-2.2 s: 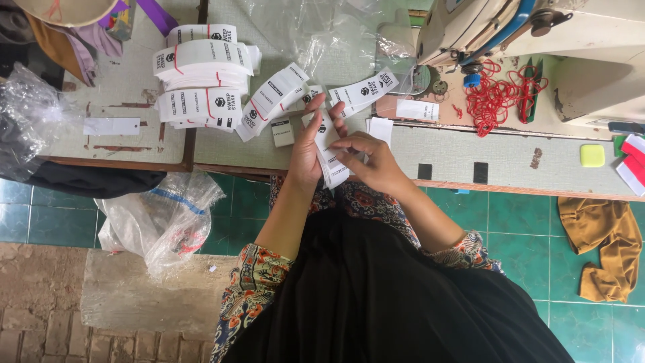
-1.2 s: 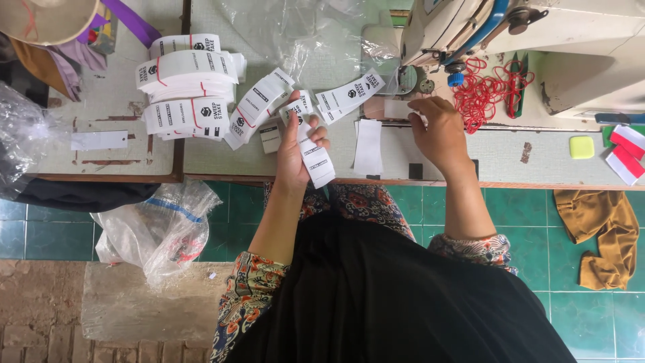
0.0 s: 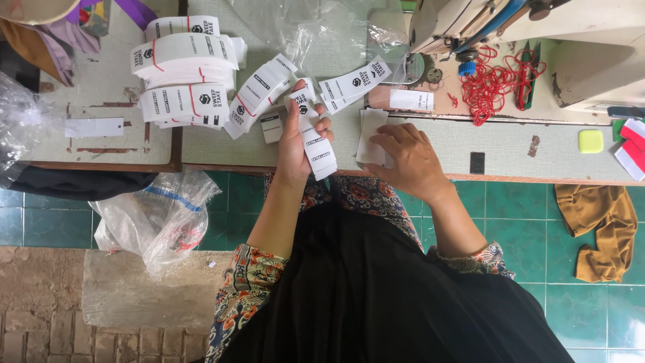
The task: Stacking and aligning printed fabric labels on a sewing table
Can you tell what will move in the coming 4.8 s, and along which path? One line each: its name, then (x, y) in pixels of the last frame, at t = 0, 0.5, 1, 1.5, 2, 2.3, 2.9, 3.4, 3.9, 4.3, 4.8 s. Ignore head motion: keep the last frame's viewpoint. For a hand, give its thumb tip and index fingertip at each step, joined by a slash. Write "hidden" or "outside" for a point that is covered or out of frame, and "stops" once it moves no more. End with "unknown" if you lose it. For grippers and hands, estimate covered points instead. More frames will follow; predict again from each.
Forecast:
stack of white printed labels: (313, 136) (313, 136) (315, 136) (317, 138) (315, 135) (314, 136) (314, 136) (314, 133) (315, 133) (319, 133) (352, 163)
white printed fabric label: (372, 137) (374, 136) (334, 138) (316, 135) hidden hidden hidden hidden hidden hidden hidden
white printed fabric label: hidden hidden (374, 154) (374, 145) (374, 137) (372, 137) (372, 135) (371, 135) (373, 133) (374, 141) (356, 170)
left hand: (292, 102)/(304, 84) (291, 102)/(304, 83) (298, 98)/(313, 78) (297, 98)/(326, 87) (296, 100)/(309, 84) (296, 100)/(308, 84) (295, 100)/(307, 83) (296, 98)/(308, 82) (297, 96)/(309, 81) (306, 96)/(310, 76) (346, 116)/(375, 114)
right hand: (367, 167)/(373, 140) (375, 153)/(372, 146) (339, 116)/(327, 94) (318, 107)/(308, 83) (364, 164)/(366, 142) (367, 164)/(367, 145) (355, 162)/(370, 145) (359, 160)/(368, 151) (362, 157)/(366, 152) (384, 130)/(374, 131) (363, 127)/(345, 126)

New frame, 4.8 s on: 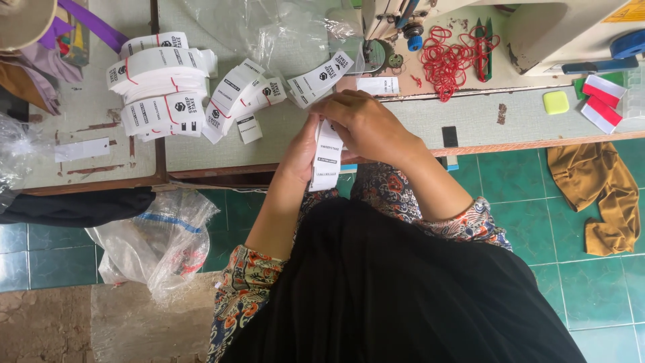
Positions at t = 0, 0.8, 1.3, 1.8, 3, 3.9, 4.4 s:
stack of white printed labels: (328, 151) (307, 142) (307, 144) (318, 144) (300, 140) (299, 145) (284, 142)
white printed fabric label: hidden (346, 130) (346, 130) (346, 130) (347, 133) (301, 146) hidden
white rectangular tag: (378, 86) (378, 86) (368, 90) (353, 111) (379, 92) stops
left hand: (317, 109)/(346, 105) (294, 107)/(306, 93) (295, 108)/(307, 100) (312, 108)/(316, 99) (284, 106)/(294, 95) (290, 104)/(303, 99) (262, 107)/(272, 99)
right hand: (329, 113)/(312, 114) (378, 102)/(378, 84) (370, 104)/(369, 89) (356, 104)/(353, 103) (346, 131)/(341, 132) (309, 106)/(304, 85) (307, 99)/(300, 83)

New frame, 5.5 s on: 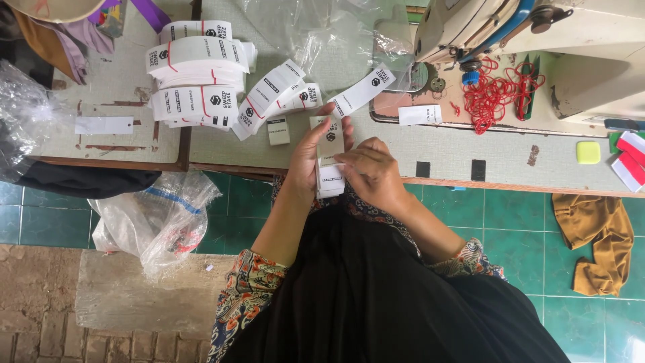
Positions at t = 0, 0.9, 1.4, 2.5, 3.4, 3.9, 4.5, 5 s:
stack of white printed labels: (329, 155) (321, 152) (321, 154) (331, 157) (347, 160) (372, 138) (373, 138) (377, 137)
curved white printed label: (362, 92) (362, 90) (361, 90) (331, 126) hidden hidden hidden hidden
left hand: (328, 120)/(333, 109) (317, 116)/(322, 108) (318, 114)/(326, 110) (315, 109)/(330, 105) (366, 153)/(364, 82) (356, 144)/(367, 137) (364, 148)/(364, 137) (366, 142)/(366, 139)
right hand: (340, 163)/(334, 159) (344, 120)/(335, 95) (341, 110)/(334, 96) (332, 172)/(336, 181) (371, 142)/(360, 118) (391, 142)/(390, 134) (395, 152)/(397, 115) (387, 144)/(380, 121)

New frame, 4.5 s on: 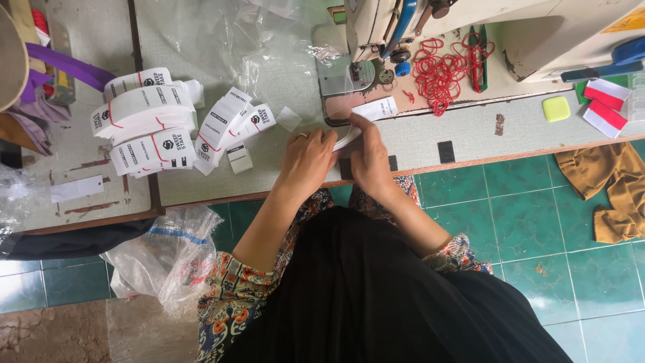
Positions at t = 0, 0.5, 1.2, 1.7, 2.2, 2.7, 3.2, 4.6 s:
left hand: (332, 155)/(328, 145) (333, 149)/(331, 146) (339, 151)/(333, 148) (334, 154)/(333, 146) (339, 151)/(333, 148) (341, 153)/(337, 143) (340, 152)/(338, 141) (336, 134)/(337, 125)
right hand: (362, 153)/(354, 117) (353, 147)/(339, 127) (358, 145)/(349, 122) (361, 152)/(361, 110) (351, 148)/(343, 133) (365, 150)/(359, 121) (355, 145)/(353, 137) (423, 73)/(427, 70)

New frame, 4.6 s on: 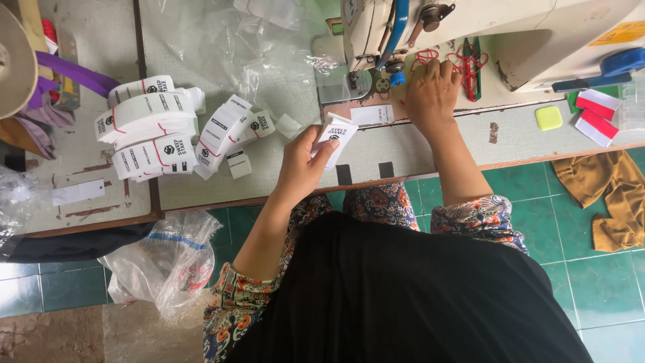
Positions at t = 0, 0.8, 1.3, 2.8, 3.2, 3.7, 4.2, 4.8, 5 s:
stack of white printed labels: (332, 141) (339, 195) (324, 202) (303, 161) (311, 163) (311, 165) (309, 169) stops
red rubber band: hidden (359, 166) (340, 180) (283, 136) (291, 135) (296, 140) stops
left hand: (334, 142)/(335, 133) (345, 175)/(351, 168) (330, 182)/(335, 182) (296, 124)/(296, 130) (308, 134)/(293, 119) (317, 159)/(304, 130) (309, 164)/(309, 133) (313, 166)/(309, 138) (317, 163)/(310, 138)
right hand: (420, 83)/(424, 80) (370, 145)/(365, 138) (338, 188)/(360, 115) (331, 149)/(327, 138) (324, 173)/(327, 157) (343, 152)/(344, 156) (324, 180)/(323, 167) stops

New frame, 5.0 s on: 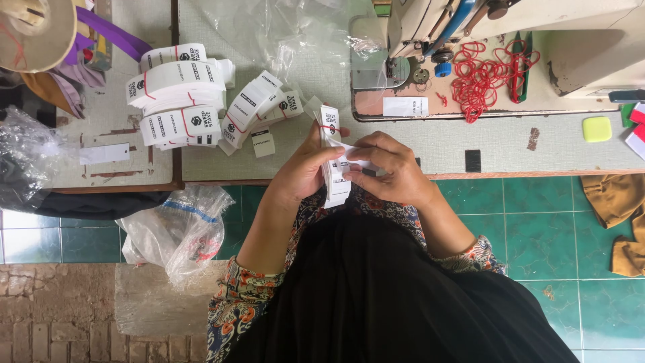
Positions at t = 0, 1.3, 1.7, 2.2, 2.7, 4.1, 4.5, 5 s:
stack of white printed labels: (334, 158) (339, 151) (334, 144) (331, 143) stops
red rubber band: (329, 126) (331, 118) (327, 110) stops
left hand: (341, 152)/(337, 125) (351, 140)/(327, 98) (344, 131)/(322, 95) (338, 129)/(316, 98) (337, 132)/(321, 97) (338, 133)/(316, 98) (335, 135)/(319, 99) (331, 135)/(320, 101)
right hand: (344, 172)/(348, 158) (352, 159)/(352, 149) (364, 132)/(359, 124) (343, 145)/(341, 138) (358, 136)/(355, 127) (344, 173)/(344, 145) (344, 180)/(344, 150) (348, 164)/(347, 151)

